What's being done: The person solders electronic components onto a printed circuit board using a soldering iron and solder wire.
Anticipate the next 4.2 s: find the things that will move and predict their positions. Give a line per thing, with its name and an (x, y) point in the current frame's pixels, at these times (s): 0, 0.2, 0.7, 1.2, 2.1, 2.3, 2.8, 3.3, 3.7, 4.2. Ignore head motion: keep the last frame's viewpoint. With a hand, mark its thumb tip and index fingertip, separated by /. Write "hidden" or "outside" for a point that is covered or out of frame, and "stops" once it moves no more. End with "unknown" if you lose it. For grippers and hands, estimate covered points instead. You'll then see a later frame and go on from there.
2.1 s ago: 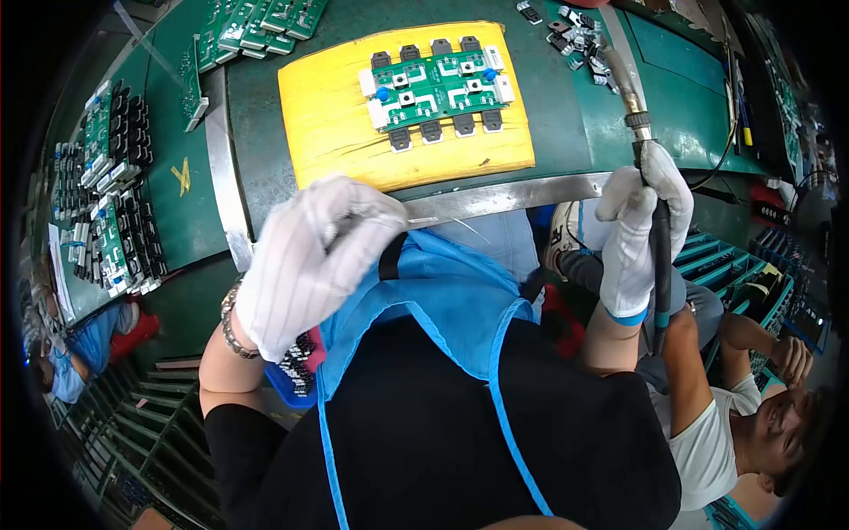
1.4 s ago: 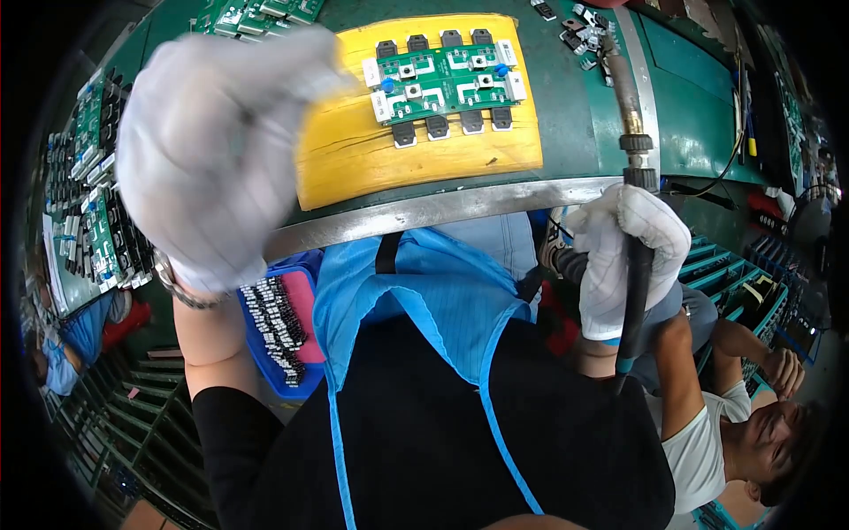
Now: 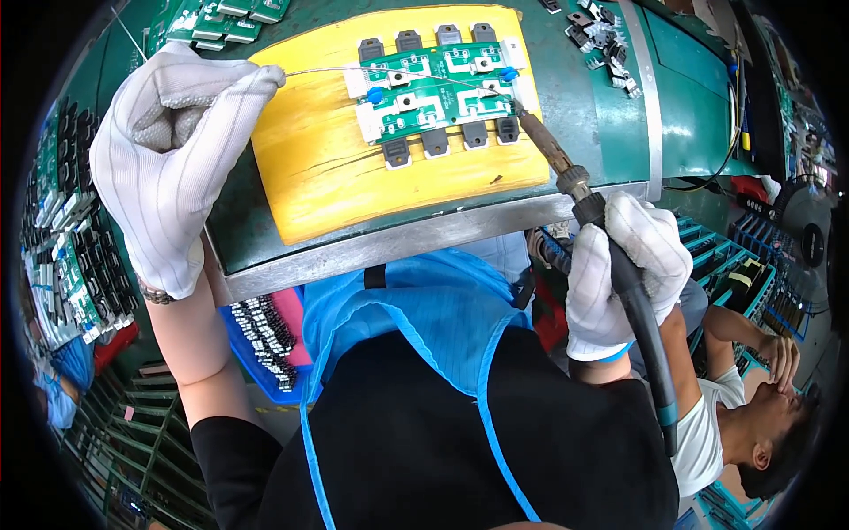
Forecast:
soldering iron with black handle: (600, 228) (593, 224) (609, 242) (585, 232) (622, 220) (617, 218) (616, 215) (633, 217) (619, 209) (621, 206)
thin silver solder wire: (289, 73) (297, 75) (298, 70) (321, 79) (316, 79) (321, 79) (329, 87) (323, 75) (335, 86) (342, 85)
left hand: (258, 92)/(245, 70) (263, 96)/(249, 70) (264, 90)/(252, 67) (286, 95)/(270, 75) (282, 98)/(271, 79) (285, 99)/(273, 79) (301, 102)/(282, 84) (275, 94)/(273, 82) (292, 103)/(283, 90) (297, 100)/(293, 88)
right hand: (566, 228)/(607, 209) (560, 225)/(605, 205) (578, 245)/(604, 220) (547, 230)/(595, 216) (597, 220)/(619, 208) (592, 214)/(626, 197) (584, 214)/(626, 200) (607, 215)/(640, 199) (595, 207)/(634, 187) (604, 199)/(636, 183)

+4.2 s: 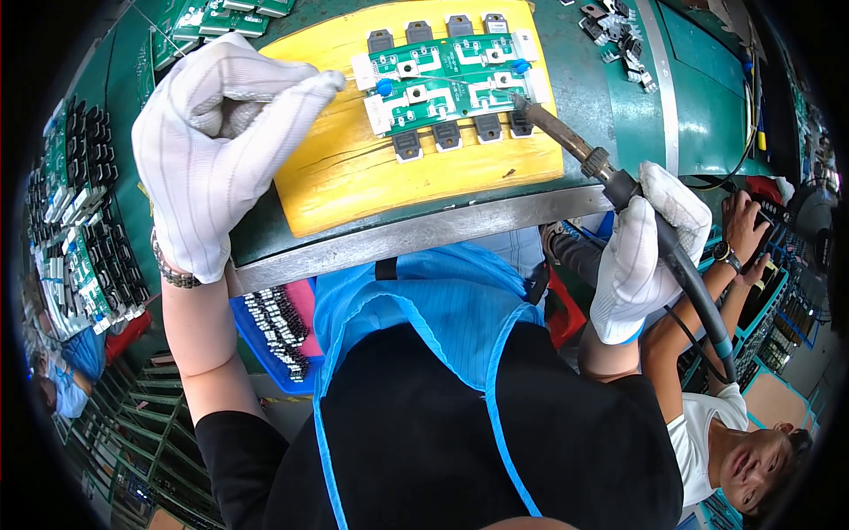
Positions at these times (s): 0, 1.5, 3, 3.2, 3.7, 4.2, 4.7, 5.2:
soldering iron with black handle: (634, 204) (619, 199) (644, 200) (621, 195) (604, 195) (603, 195) (600, 193) (638, 194)
thin silver solder wire: (350, 79) (349, 89) (339, 72) (352, 86) (365, 99) (386, 137) (386, 130) (408, 179)
left hand: (305, 95)/(301, 83) (303, 104)/(294, 91) (276, 96)/(276, 83) (298, 103)/(291, 91) (326, 113)/(317, 100) (353, 160)/(342, 141) (337, 142)/(330, 134) (365, 192)/(367, 175)
right hand: (617, 197)/(650, 181) (599, 198)/(629, 174) (638, 195)/(657, 179) (601, 192)/(629, 167) (580, 195)/(607, 165) (579, 193)/(607, 165) (577, 192)/(605, 163) (642, 194)/(649, 158)

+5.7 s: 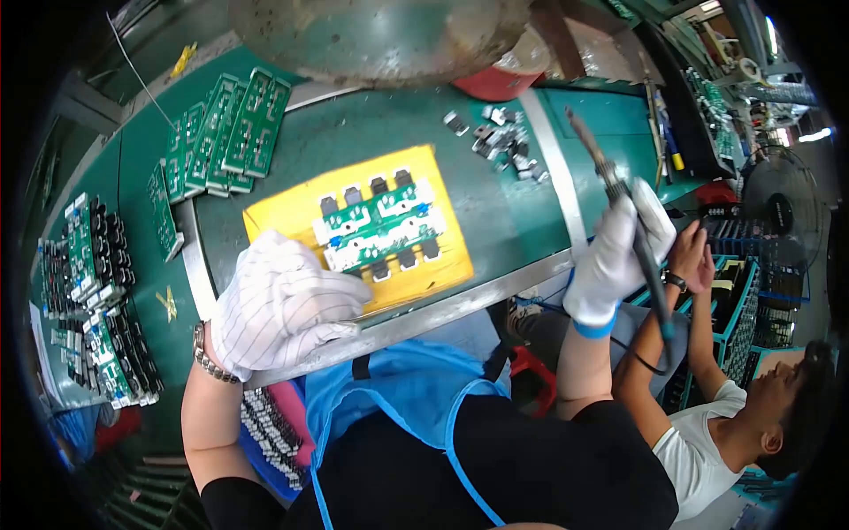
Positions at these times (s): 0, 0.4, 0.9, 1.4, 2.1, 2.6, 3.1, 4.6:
soldering iron with black handle: (626, 209) (600, 136) (521, 278) (506, 274) (510, 273) (508, 273) (509, 274) (488, 280)
thin silver solder wire: (367, 315) (310, 235) (321, 232) (336, 238) (375, 295) (380, 293) (342, 245) (376, 293)
left hand: (353, 334)/(337, 317) (293, 237)/(285, 231) (285, 234)/(282, 225) (323, 249)/(305, 239) (355, 309)/(350, 286) (346, 306)/(347, 288) (311, 256)/(309, 242) (329, 304)/(354, 289)
right hand: (613, 200)/(633, 188) (579, 122)/(591, 101) (532, 281)/(533, 243) (513, 281)/(509, 249) (514, 275)/(507, 248) (516, 277)/(509, 248) (515, 280)/(509, 251) (487, 291)/(491, 244)

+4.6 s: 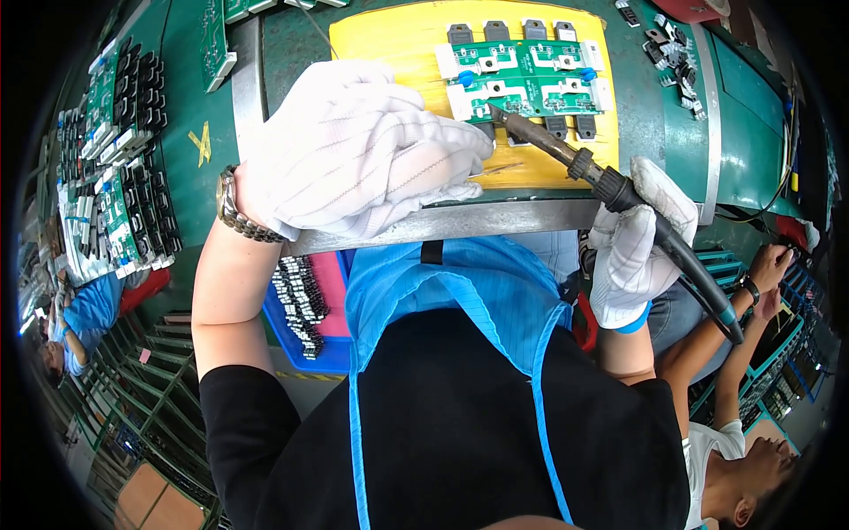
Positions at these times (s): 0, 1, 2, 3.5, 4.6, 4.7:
soldering iron with black handle: (629, 203) (628, 199) (622, 198) (606, 209) (775, 160) (780, 135)
thin silver solder wire: (486, 172) (468, 108) (464, 116) (475, 87) (210, 14) (210, 18)
left hand: (418, 171)/(458, 159) (424, 116)/(427, 94) (425, 119)/(434, 100) (384, 78)/(455, 69) (350, 18)/outside (351, 8)/outside
right hand: (630, 216)/(639, 163) (629, 215)/(641, 160) (615, 214)/(629, 157) (570, 237)/(592, 179) (767, 171)/(784, 162) (765, 116)/(789, 109)

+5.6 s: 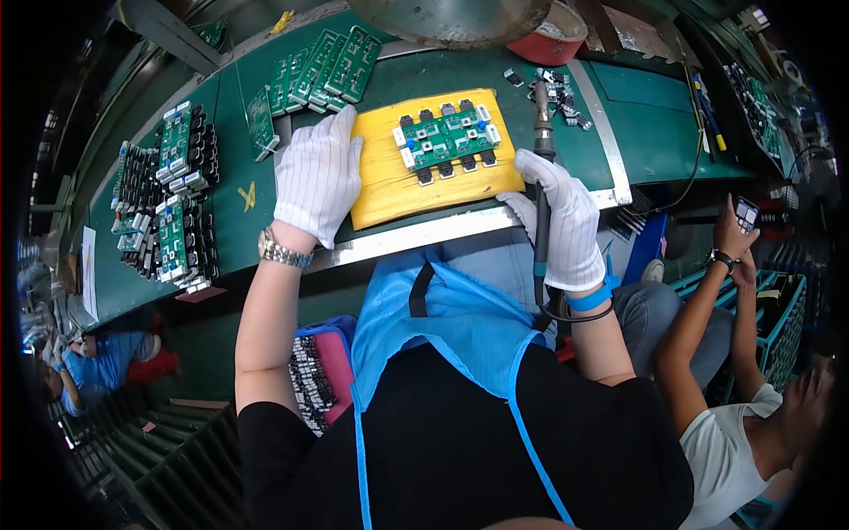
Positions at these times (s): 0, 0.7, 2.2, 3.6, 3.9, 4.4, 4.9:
soldering iron with black handle: (544, 166) (535, 154) (560, 146) (614, 91) (630, 137) (492, 202) (587, 191)
thin silver solder wire: (247, 113) (247, 113) (247, 113) hidden hidden (329, 161) (316, 184)
yellow rectangular pad: (432, 158) (421, 177) (450, 173) (452, 152) stops
green circuit board with black transistors and blue capacitors: (447, 139) (441, 133) (407, 170) (415, 153) stops
left hand: (355, 139)/(350, 114) (334, 177)/(335, 179) (341, 224)/(344, 198) (272, 165)/(284, 136) (266, 158)/(267, 141) (407, 213)/(421, 207) (292, 202)/(290, 195)
right hand: (510, 199)/(523, 161) (517, 168)/(516, 134) (541, 164)/(537, 131) (598, 78)/(599, 54) (608, 122)/(620, 116) (469, 219)/(465, 193) (554, 196)/(543, 188)

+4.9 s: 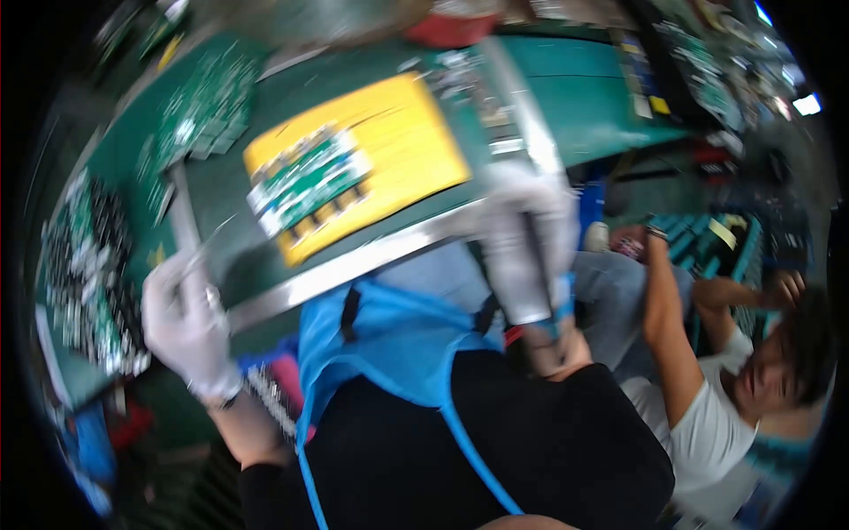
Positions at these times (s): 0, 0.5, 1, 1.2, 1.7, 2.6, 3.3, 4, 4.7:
soldering iron with black handle: (517, 192) (527, 170) (503, 224) (479, 168) (434, 159) (445, 163) (484, 231) (440, 231) (440, 228)
thin silver solder wire: (212, 236) (276, 218) (234, 222) (263, 213) (265, 209) (224, 197) (317, 195) stops
left hand: (193, 262)/(190, 254) (275, 234)/(262, 219) (328, 245)/(331, 230) (360, 256)/(372, 233) (354, 257)/(373, 225) (340, 263)/(349, 238) (289, 214)/(296, 189) (306, 216)/(311, 188) (296, 224)/(303, 189)
right hand: (477, 205)/(463, 195) (537, 165)/(534, 140) (478, 232)/(503, 215) (445, 201)/(454, 169) (416, 173)/(404, 147) (418, 174)/(416, 139) (462, 243)/(465, 230) (427, 246)/(433, 207) (422, 251)/(435, 209)

